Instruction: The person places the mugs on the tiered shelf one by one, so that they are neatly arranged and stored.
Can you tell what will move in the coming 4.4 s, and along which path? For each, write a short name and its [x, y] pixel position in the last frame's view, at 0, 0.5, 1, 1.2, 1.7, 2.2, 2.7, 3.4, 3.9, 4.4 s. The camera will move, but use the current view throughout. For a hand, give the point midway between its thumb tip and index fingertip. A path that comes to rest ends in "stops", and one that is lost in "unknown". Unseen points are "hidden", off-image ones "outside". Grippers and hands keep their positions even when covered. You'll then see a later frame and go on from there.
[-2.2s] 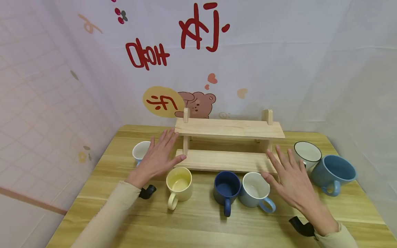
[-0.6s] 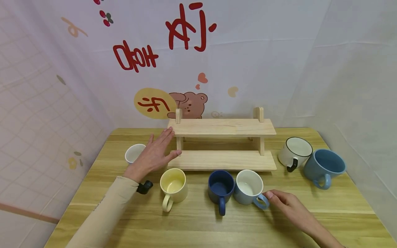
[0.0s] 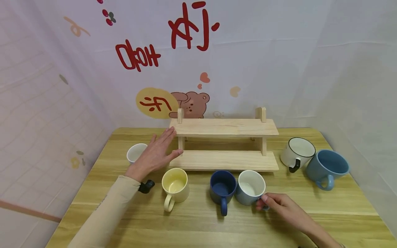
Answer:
light blue mug with white interior: [251, 187] [251, 188] [258, 178] [260, 171] [262, 154] [261, 137] [261, 124] [257, 115] [254, 113] [254, 113]
right hand: [262, 203] [266, 203] [276, 197] [278, 192] [275, 175] [273, 155] [269, 139] [263, 124] [258, 120] [255, 119]

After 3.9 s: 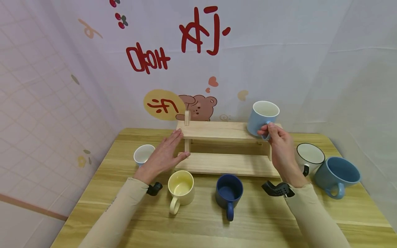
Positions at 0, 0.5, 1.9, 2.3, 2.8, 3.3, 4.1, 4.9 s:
right hand: [266, 126] [264, 125] [268, 148] [264, 167] [253, 189] [245, 207] [234, 215] [231, 219]

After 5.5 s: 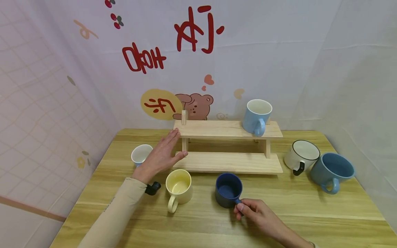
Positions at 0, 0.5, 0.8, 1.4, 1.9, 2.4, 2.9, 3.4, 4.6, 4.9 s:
dark navy mug: [229, 190] [230, 183] [231, 178] [232, 165] [233, 152] [232, 140] [231, 128] [233, 121] [233, 116] [233, 117]
right hand: [237, 212] [240, 205] [241, 200] [240, 188] [241, 175] [239, 161] [236, 147] [235, 136] [232, 125] [232, 125]

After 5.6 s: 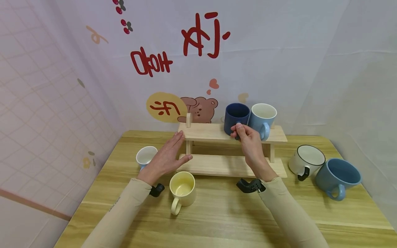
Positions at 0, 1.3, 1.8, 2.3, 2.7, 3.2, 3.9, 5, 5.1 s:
pale yellow mug: [182, 189] [182, 189] [182, 189] [182, 189] [182, 189] [182, 189] [182, 189] [182, 171] [183, 168]
left hand: [187, 146] [187, 146] [182, 147] [169, 165] [165, 182] [165, 199] [177, 210] [171, 190] [173, 187]
right hand: [235, 126] [244, 139] [246, 162] [252, 175] [254, 179] [254, 180] stops

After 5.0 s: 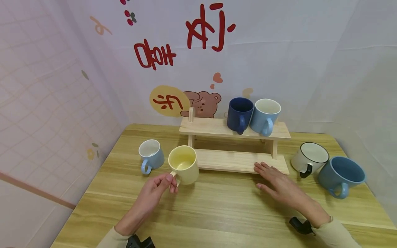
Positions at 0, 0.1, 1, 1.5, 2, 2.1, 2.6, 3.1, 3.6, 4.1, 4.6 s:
pale yellow mug: [184, 165] [185, 162] [200, 132] [205, 118] [209, 112] [210, 111] [211, 111] stops
left hand: [173, 183] [174, 180] [196, 149] [204, 132] [210, 123] [211, 122] [213, 120] [215, 121] [216, 120] [207, 124] [194, 143]

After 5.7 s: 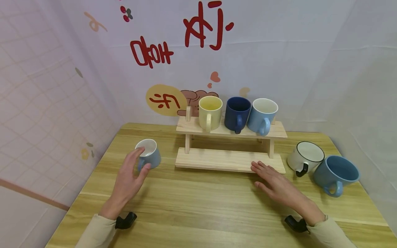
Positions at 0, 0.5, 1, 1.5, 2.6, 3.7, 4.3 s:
light blue mug with white interior: [148, 154] [148, 154] [148, 154] [148, 154] [151, 150] [178, 149] [191, 151]
left hand: [145, 158] [133, 161] [135, 164] [143, 165] [143, 165] [170, 166] [187, 168]

